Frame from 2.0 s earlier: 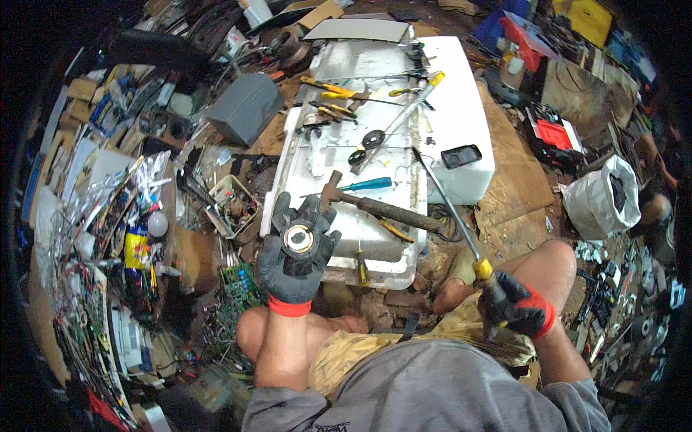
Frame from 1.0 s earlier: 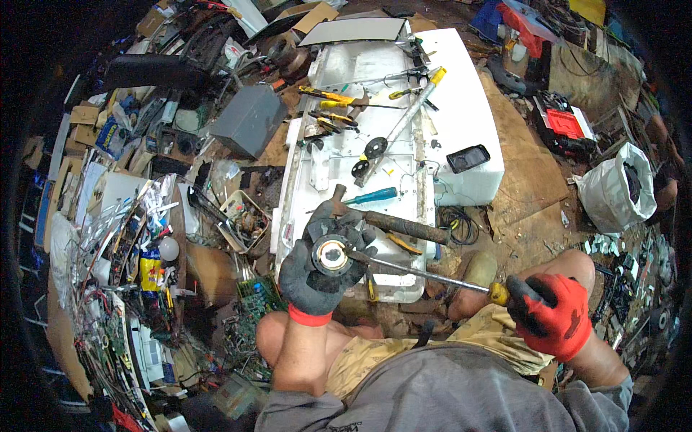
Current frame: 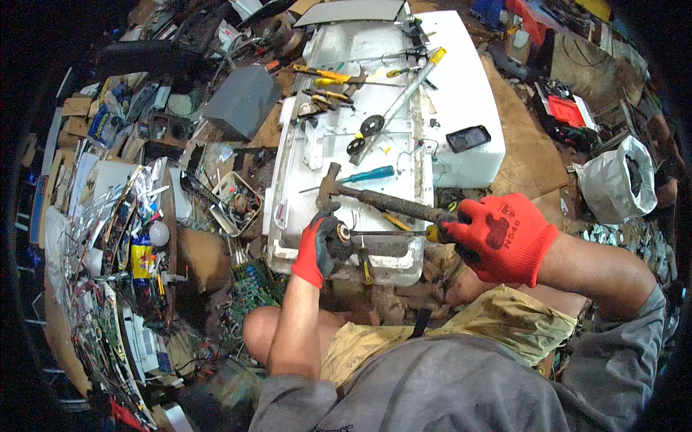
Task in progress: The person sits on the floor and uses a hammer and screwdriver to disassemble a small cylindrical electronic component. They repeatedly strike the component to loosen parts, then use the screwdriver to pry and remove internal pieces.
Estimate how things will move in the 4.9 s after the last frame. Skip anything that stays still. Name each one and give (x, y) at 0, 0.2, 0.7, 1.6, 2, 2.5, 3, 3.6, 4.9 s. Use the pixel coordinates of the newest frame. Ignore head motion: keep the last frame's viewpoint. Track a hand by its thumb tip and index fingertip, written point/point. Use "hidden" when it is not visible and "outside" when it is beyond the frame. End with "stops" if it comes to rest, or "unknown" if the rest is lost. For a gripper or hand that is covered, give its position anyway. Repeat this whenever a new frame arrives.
small black fan motor with metal hub: (342, 234) (338, 232) (343, 230) (353, 226) stops
long screwdriver with yellow and black handle: (416, 233) (409, 236) (446, 251) (391, 223) (359, 213) hidden hidden (300, 206) (344, 200)
claw hammer: (373, 199) (373, 199) (373, 199) (373, 199) (373, 199) (373, 199) (372, 198) (371, 197) (389, 194)
left hand: (332, 219)/(337, 205) (327, 219)/(326, 206) (352, 252)/(329, 217) (360, 243)/(337, 216) (362, 243)/(337, 217) (355, 254)/(343, 222) (311, 190)/(294, 180) (320, 198)/(300, 187) (359, 199)/(334, 180)
right hand: (475, 255)/(459, 231) (472, 261)/(456, 232) (498, 278)/(491, 251) (447, 230)/(426, 211) (399, 198)/(398, 184) (324, 229)/(320, 196) (241, 170)/(242, 141) (392, 216)/(389, 194) (430, 282)/(423, 214)

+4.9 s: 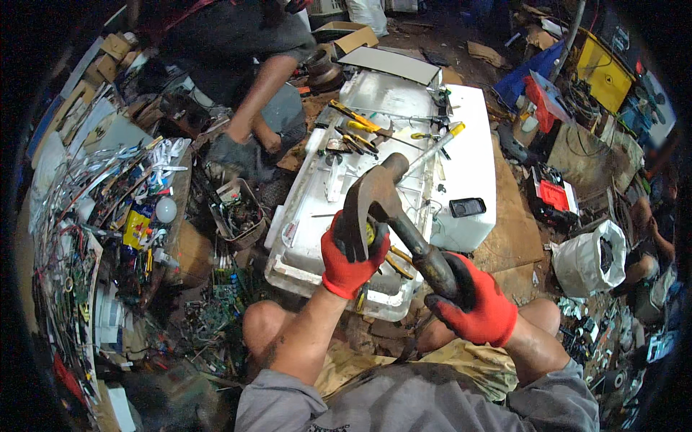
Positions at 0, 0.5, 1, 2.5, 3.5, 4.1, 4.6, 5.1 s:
small black fan motor with metal hub: (368, 259) (368, 259) (368, 259) (351, 253) stops
long screwdriver with yellow and black handle: (368, 232) (342, 220) (327, 223) (403, 280) (392, 239) (371, 224) (413, 261) (402, 259)
claw hammer: (409, 235) (455, 211) (450, 199) (405, 236) stops
left hand: (381, 234)/(363, 214) (363, 223)/(348, 208) (351, 219)/(334, 208) (359, 283)/(339, 240) (360, 279)/(335, 238) stops
right hand: (435, 307)/(436, 255) (471, 316)/(499, 246) (448, 278)/(463, 246) (439, 316)/(434, 288) (419, 235)/(414, 233) (378, 201)/(389, 202) (453, 277)/(443, 263) (437, 264)/(430, 255)

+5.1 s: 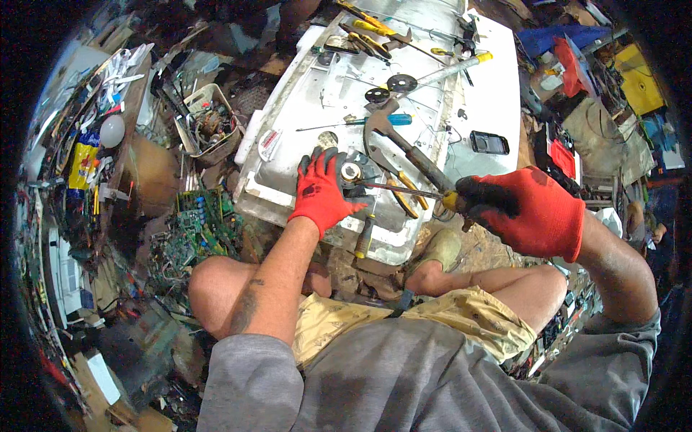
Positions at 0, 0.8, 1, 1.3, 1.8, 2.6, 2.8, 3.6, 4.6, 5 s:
small black fan motor with metal hub: (348, 172) (350, 171) (352, 169) (387, 183) (446, 247) (424, 238) stops
long screwdriver with yellow and black handle: (432, 195) (365, 128) (402, 149) (522, 217) (510, 275) (452, 259) (449, 258) (462, 235) (328, 167) (360, 161)
right hand: (482, 214)/(469, 197) (330, 102)/(351, 106) (407, 134)/(423, 141) (605, 265)/(600, 233) (536, 297)/(536, 279) (460, 268)/(463, 259) (458, 262)/(462, 247) (505, 251)/(512, 219) (395, 217)/(407, 211) (427, 217)/(433, 214)

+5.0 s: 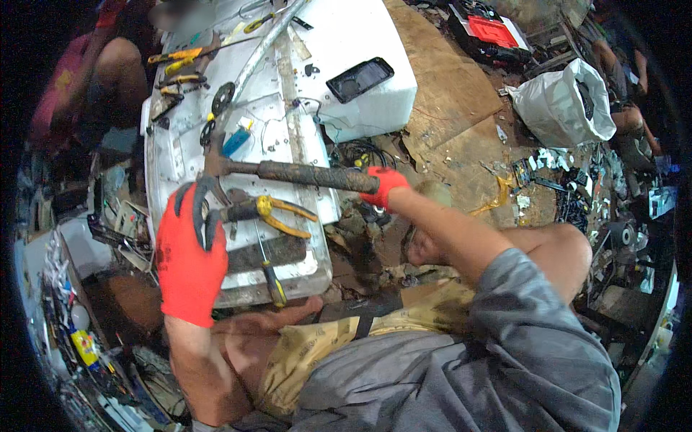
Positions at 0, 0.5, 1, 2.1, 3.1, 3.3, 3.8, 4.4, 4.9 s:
small black fan motor with metal hub: (375, 212) (375, 212) (375, 212) (375, 212) (375, 212) (375, 212) (375, 212) (373, 210) (435, 120)
long screwdriver with yellow and black handle: (229, 214) (234, 208) (233, 209) (217, 221) stops
claw hammer: (283, 172) (283, 172) (283, 172) (283, 172) (378, 47) (479, 110) (471, 176) stops
large screwdriver with dark blue handle: hidden (413, 214) (405, 210) (401, 192) (402, 220) (392, 220) (370, 238) (366, 244) (433, 128)
left hand: (210, 222)/(196, 184) (229, 231)/(212, 196) (237, 233)/(217, 197) (420, 217)/(413, 198) (408, 227)/(399, 205) (402, 226)/(396, 207) (382, 242)/(378, 229) (383, 247)/(377, 233) (446, 138)/(445, 127)
right hand: (362, 192)/(370, 182) (422, 218)/(432, 209) (412, 216)/(422, 207) (405, 223)/(406, 185) (453, 155)/(444, 96) (519, 159)/(520, 135) (470, 194)/(480, 187) (384, 232)/(366, 206) (426, 151)/(422, 120)

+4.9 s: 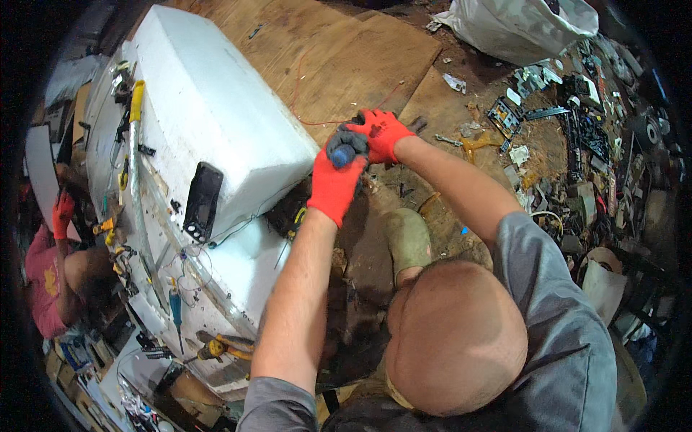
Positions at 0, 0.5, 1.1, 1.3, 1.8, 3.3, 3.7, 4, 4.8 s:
small black fan motor with metal hub: (355, 127) (397, 156) stops
claw hammer: (417, 127) (430, 158) (462, 168) (507, 166) (419, 155) (468, 172) (480, 172) (523, 178) (651, 175)
large screwdriver with dark blue handle: (342, 157) (334, 149) (370, 133) (369, 131) (378, 139) (318, 177) (406, 170) (437, 149) (440, 151)
left hand: (365, 158)/(358, 144) (357, 152)/(351, 141) (384, 140)/(378, 126) (381, 141)/(375, 125) (384, 132)/(383, 130) (343, 173)/(337, 161) (425, 176)/(421, 160) (449, 162)/(440, 144) (450, 166)/(439, 140)
right hand: (368, 163)/(345, 129) (432, 183)/(441, 157) (471, 200)/(462, 175) (503, 203)/(488, 173) (435, 198)/(444, 160) (454, 193)/(465, 183) (467, 201)/(473, 192) (509, 207)/(516, 189) (608, 196)/(602, 167)

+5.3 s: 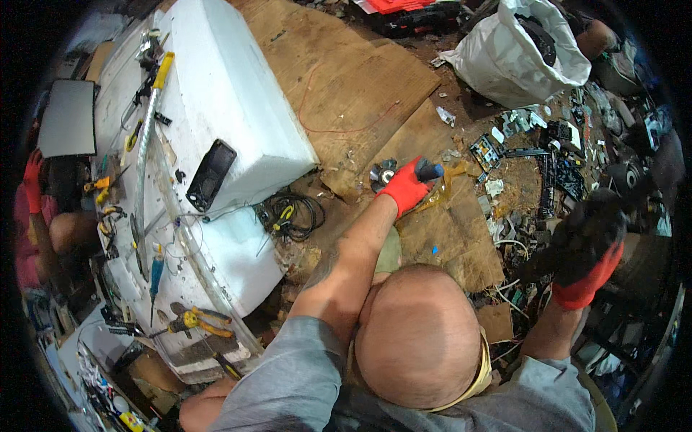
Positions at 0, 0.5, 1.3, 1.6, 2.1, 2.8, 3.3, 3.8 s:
small black fan motor with metal hub: (386, 176) (386, 176) (386, 176) (390, 174) (387, 178) (213, 346) (207, 395) (201, 401)
claw hammer: (616, 205) (607, 214) (456, 209) (459, 203) stops
large screwdriver with dark blue handle: (427, 172) (418, 168) (414, 229) (416, 218) (417, 215) (461, 157) (200, 332) (199, 332)
left hand: (435, 182)/(427, 158) (425, 180)/(422, 168) (404, 229)/(412, 209) (394, 216)/(395, 183) (382, 201)/(387, 166) (261, 353)/(186, 312) (246, 396)/(184, 379) (249, 406)/(172, 387)
right hand: (586, 232)/(576, 210) (576, 226)/(572, 197) (440, 230)/(455, 212) (423, 241)/(431, 216) (429, 238)/(433, 217) (407, 311)/(393, 195) (233, 382)/(217, 341) (234, 388)/(213, 343)

